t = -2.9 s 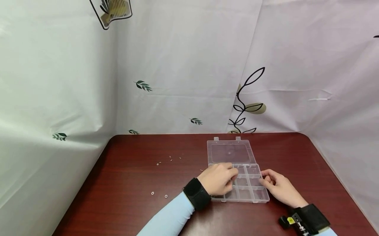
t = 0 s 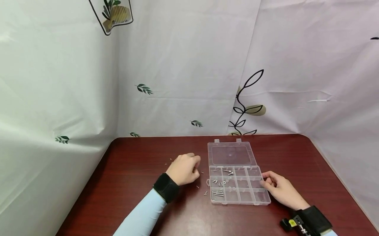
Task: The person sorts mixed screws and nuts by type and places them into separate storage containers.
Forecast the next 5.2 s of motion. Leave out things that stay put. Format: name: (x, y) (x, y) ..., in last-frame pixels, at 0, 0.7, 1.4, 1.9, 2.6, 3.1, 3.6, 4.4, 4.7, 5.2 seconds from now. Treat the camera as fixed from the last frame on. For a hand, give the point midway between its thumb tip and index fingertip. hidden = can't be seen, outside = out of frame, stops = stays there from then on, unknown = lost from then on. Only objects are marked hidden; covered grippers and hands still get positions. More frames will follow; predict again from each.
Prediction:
left hand: (194, 171) (228, 176) (196, 183) (176, 196) (168, 203) (175, 199) (204, 187) (234, 181) (215, 182) (174, 195)

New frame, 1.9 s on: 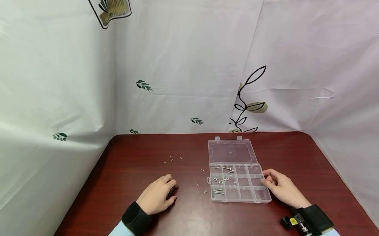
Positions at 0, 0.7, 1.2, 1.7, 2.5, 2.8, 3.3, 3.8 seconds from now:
left hand: (176, 195) (168, 202) (175, 197) (204, 185) (235, 180) (215, 181) (174, 193) (156, 202)

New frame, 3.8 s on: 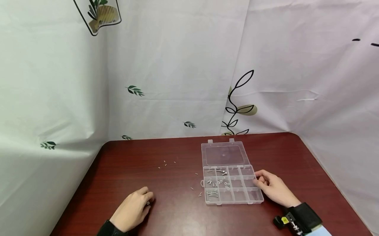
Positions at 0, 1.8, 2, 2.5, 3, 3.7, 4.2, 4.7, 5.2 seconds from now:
small silver nut: (148, 203) hidden hidden (226, 187) stops
left hand: (150, 208) (223, 180) (224, 180) (211, 171) (178, 167) (159, 171) (155, 171) (161, 173) (198, 179)

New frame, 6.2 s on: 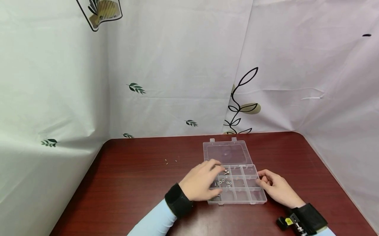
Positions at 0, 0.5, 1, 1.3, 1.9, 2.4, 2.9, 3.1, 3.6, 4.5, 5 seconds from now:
left hand: (224, 181) (185, 159) (170, 163) (169, 164) (169, 164) (174, 167) (165, 162) (162, 160) (168, 162) (167, 167) (198, 173)

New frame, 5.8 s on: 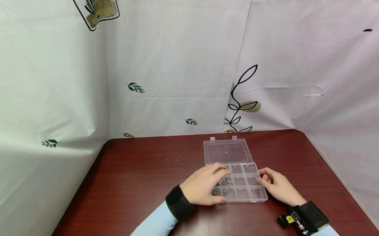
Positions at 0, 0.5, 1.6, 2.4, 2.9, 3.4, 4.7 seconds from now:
left hand: (229, 187) (188, 158) (169, 162) (209, 179) (227, 195) (229, 184) (178, 161)

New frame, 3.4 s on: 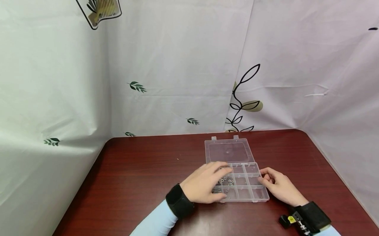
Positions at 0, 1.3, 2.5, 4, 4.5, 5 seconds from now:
left hand: (231, 184) (179, 161) (216, 177) (200, 169) (200, 174) (197, 174)

